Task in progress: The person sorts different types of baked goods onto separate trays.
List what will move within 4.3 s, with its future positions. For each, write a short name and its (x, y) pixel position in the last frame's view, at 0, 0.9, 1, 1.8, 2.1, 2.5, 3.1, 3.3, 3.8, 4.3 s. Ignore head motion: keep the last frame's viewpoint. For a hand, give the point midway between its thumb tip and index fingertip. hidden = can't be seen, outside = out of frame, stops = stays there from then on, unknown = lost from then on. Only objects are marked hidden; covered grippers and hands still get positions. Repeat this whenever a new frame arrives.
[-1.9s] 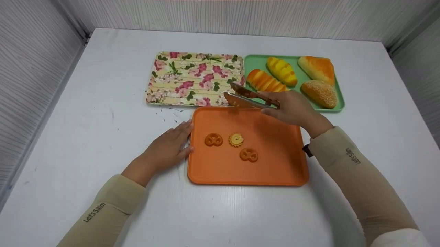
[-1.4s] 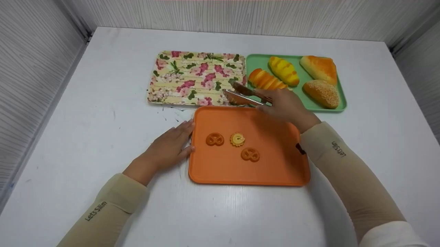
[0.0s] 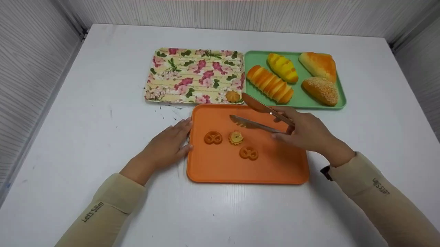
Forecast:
metal serving tongs: (265, 119) (272, 152) (271, 154) (270, 152) (270, 152) (271, 147) (257, 115) (252, 103) (244, 84) (244, 79)
brown pretzel-shaped cookie: (249, 153) (249, 153) (249, 153) (248, 151) (248, 151) (247, 146) (234, 115) (232, 104) (229, 85) (232, 81)
right hand: (268, 121) (278, 152) (277, 154) (277, 152) (276, 152) (277, 147) (262, 116) (256, 106) (247, 87) (246, 83)

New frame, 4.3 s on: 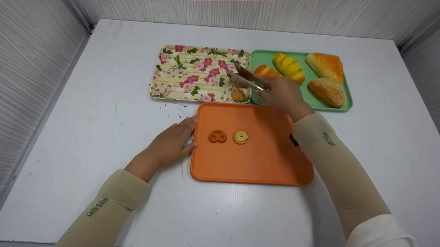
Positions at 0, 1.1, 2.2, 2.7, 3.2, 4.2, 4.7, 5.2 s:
metal serving tongs: (250, 78) (260, 100) (261, 137) (260, 137) (260, 137) (249, 112) (237, 86) (230, 78)
round yellow scalloped cookie: (241, 137) (241, 137) (241, 137) (241, 137) (240, 137) (228, 112) (222, 84) (217, 78)
right hand: (253, 82) (263, 102) (267, 137) (266, 137) (265, 138) (254, 113) (242, 89) (233, 82)

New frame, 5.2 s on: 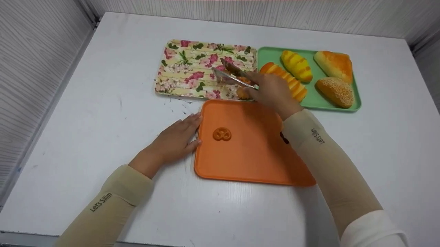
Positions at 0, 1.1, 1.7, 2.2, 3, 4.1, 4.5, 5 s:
metal serving tongs: (236, 75) (238, 75) (244, 106) (245, 125) (242, 131) (243, 120) (241, 96) (240, 88)
brown pretzel-shaped cookie: (221, 134) (221, 134) (221, 134) (221, 134) (222, 134) (222, 122) (222, 95) (224, 89)
right hand: (239, 79) (243, 80) (249, 107) (249, 125) (247, 130) (248, 120) (245, 99) (243, 89)

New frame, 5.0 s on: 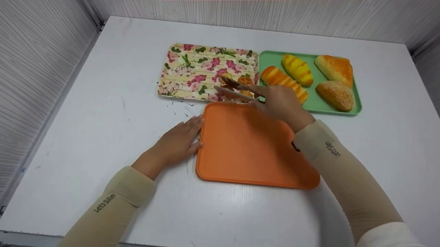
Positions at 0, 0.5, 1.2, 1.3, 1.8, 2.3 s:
metal serving tongs: (241, 91) (241, 92) (268, 82) (274, 81) (309, 84) (334, 107)
right hand: (245, 92) (246, 93) (269, 86) (277, 85) (311, 91) (336, 111)

